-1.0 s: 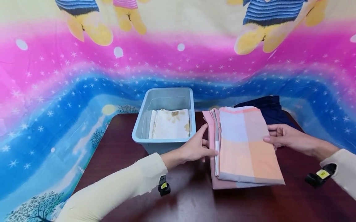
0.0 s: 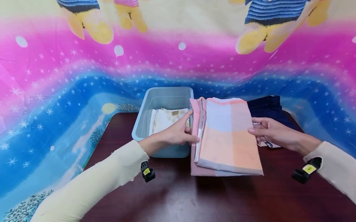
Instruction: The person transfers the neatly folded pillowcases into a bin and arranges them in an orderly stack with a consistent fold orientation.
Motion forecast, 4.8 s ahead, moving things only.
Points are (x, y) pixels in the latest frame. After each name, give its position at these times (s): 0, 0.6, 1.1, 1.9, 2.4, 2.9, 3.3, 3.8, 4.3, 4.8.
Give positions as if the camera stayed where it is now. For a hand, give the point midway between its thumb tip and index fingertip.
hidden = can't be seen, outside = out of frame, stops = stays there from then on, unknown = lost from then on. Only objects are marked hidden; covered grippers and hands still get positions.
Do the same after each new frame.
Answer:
folded pink plaid pillowcase: (225, 136) (213, 130) (204, 124) (190, 117) (182, 111) (177, 108) (175, 105) (171, 101) (167, 104) (166, 109)
left hand: (199, 123) (189, 117) (182, 111) (169, 105) (161, 99) (157, 96) (155, 93) (151, 89) (150, 92) (150, 99)
right hand: (252, 123) (239, 117) (229, 113) (214, 108) (206, 102) (201, 98) (198, 95) (195, 92) (191, 96) (189, 101)

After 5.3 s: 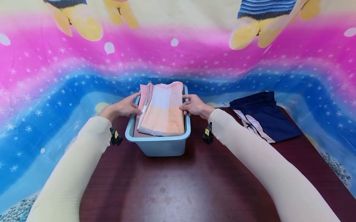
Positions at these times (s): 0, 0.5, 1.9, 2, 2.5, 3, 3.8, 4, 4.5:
folded pink plaid pillowcase: (160, 109) (161, 110) (164, 121) stops
left hand: (143, 101) (145, 102) (147, 107) (147, 108) (147, 108) (148, 109) (146, 106) (145, 105) (150, 109)
right hand: (182, 101) (182, 101) (179, 104) (179, 104) (179, 105) (180, 105) (181, 105) (183, 105) (198, 109)

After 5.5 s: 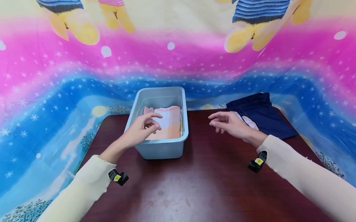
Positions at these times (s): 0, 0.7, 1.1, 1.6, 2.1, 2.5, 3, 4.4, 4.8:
left hand: (162, 123) (174, 129) (182, 132) (193, 135) (204, 138) (211, 142) (218, 150) (213, 157) (210, 159)
right hand: (212, 121) (225, 124) (230, 125) (237, 126) (243, 124) (250, 123) (254, 125) (266, 131) (264, 134)

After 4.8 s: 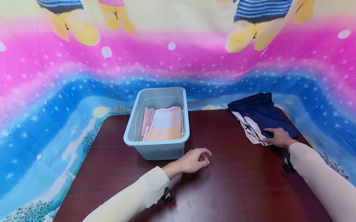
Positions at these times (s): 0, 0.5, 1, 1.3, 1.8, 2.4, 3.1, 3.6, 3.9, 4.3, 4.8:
folded navy printed pillowcase: (260, 118) (260, 119) (258, 122) (256, 124) (251, 128) (246, 131) (240, 134) (237, 138) stops
right hand: (267, 135) (266, 136) (264, 139) (261, 142) (255, 145) (249, 151) (244, 156) (241, 156) (254, 140) (263, 131) (256, 134)

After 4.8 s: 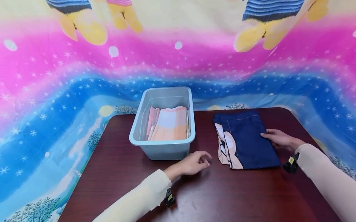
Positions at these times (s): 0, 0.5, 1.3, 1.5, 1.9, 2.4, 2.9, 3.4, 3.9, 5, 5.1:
folded navy printed pillowcase: (245, 139) (245, 140) (244, 140) (244, 140) (245, 140) (245, 140) (246, 144) (247, 146) stops
left hand: (212, 162) (213, 162) (217, 148) (220, 146) (224, 144) (225, 139) (229, 142) stops
right hand: (264, 136) (264, 138) (265, 138) (264, 137) (264, 138) (265, 138) (266, 141) (267, 143) (266, 143) (264, 142) (263, 142)

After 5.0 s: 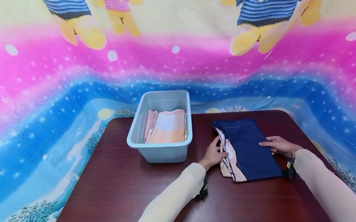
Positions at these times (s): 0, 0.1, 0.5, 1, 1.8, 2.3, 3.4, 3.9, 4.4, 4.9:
folded navy printed pillowcase: (246, 149) (246, 149) (246, 149) (245, 149) (245, 149) (243, 152) (242, 157) (242, 160) (239, 156) (241, 150)
left hand: (227, 144) (226, 144) (226, 144) (226, 143) (225, 143) (223, 145) (219, 149) (221, 156) (221, 149) (221, 143)
right hand: (261, 144) (261, 144) (261, 144) (262, 143) (261, 144) (261, 150) (259, 152) (259, 152) (258, 149) (262, 144)

